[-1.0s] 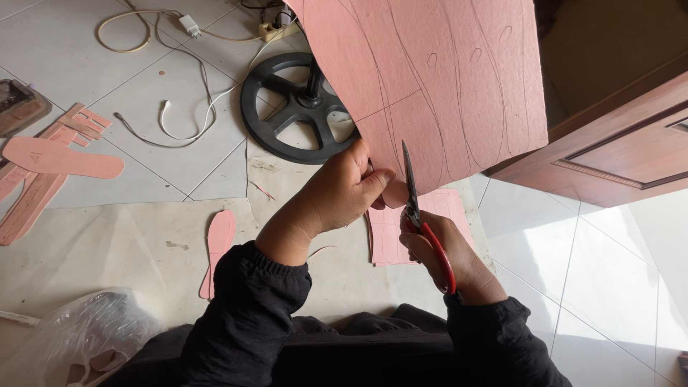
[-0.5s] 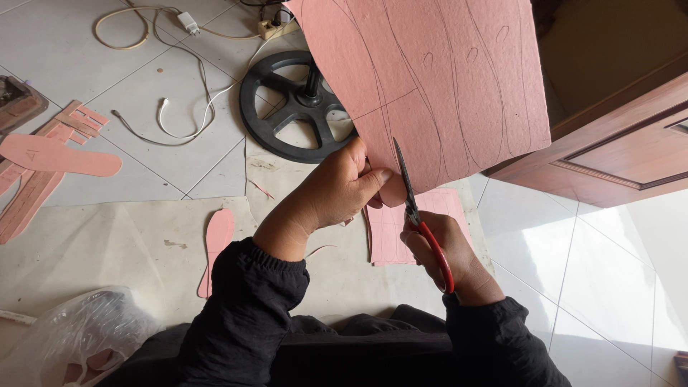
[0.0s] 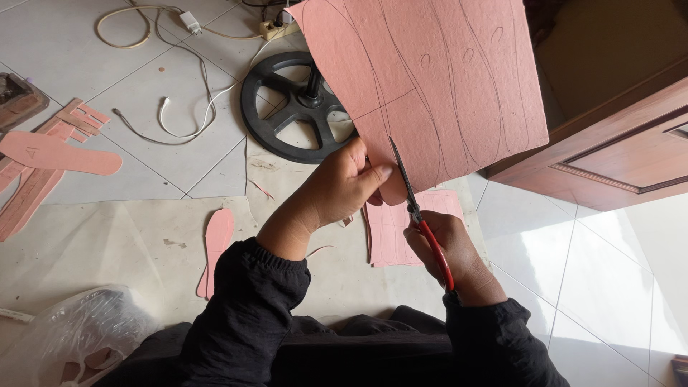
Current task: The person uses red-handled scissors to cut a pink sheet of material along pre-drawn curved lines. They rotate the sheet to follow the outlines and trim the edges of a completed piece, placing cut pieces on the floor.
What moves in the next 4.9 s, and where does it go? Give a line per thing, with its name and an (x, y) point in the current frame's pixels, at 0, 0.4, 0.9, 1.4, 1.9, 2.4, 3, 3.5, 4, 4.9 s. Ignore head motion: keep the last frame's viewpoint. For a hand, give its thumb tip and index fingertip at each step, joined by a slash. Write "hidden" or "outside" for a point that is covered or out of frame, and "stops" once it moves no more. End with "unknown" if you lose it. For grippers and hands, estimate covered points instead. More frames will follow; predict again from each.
pink sheet with drawn insole outlines: (428, 84) (445, 92) (442, 89) (433, 87) (440, 107) (445, 111) (441, 106) (443, 104) (433, 104) (412, 104)
red-handled scissors: (416, 217) (416, 220) (424, 219) (419, 216) (397, 226) (400, 223) (403, 221) (405, 222) (403, 221) (398, 225)
left hand: (384, 167)/(386, 158) (388, 163)/(393, 169) (390, 165)/(399, 168) (385, 146)/(387, 156) (380, 139)/(372, 150) (381, 145)/(375, 164) (382, 145)/(379, 168) (383, 150)/(384, 167) (379, 149)/(383, 167) (345, 124)/(354, 143)
right hand: (409, 233)/(415, 242) (401, 237)/(410, 245) (412, 235)/(419, 246) (407, 233)/(415, 242) (390, 241)/(386, 263) (390, 237)/(387, 255) (392, 236)/(390, 248) (394, 237)/(392, 254) (391, 235)/(396, 258) (392, 246)/(395, 261)

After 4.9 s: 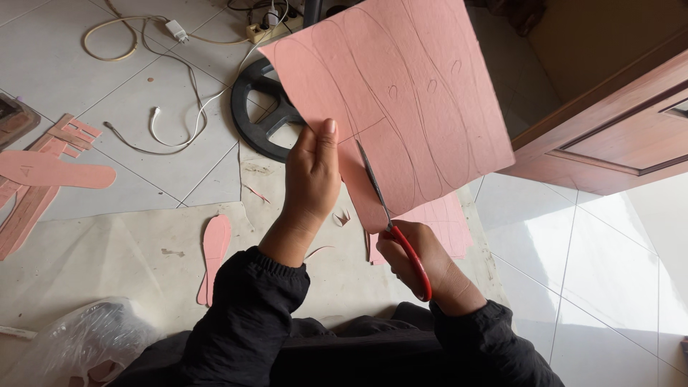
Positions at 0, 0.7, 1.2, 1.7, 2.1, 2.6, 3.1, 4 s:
pink sheet with drawn insole outlines: (393, 102) (409, 108) (386, 116) (380, 116) (392, 113) (392, 111) (391, 106) (382, 103)
red-handled scissors: (389, 223) (394, 219) (367, 227) (372, 226) (377, 226) (383, 223) (376, 220) (373, 219)
left hand: (328, 126)/(340, 144) (341, 132)/(352, 144) (323, 139)/(333, 148) (316, 138)/(325, 150) (324, 137)/(337, 151) (334, 142)/(339, 149) (329, 141)/(336, 148) (321, 136)/(332, 151)
right hand: (383, 243)/(389, 258) (384, 243)/(396, 267) (361, 247)/(370, 267) (358, 254)/(372, 270) (356, 245)/(365, 261) (358, 239)/(366, 245) (360, 237)/(368, 253) (359, 240)/(375, 261)

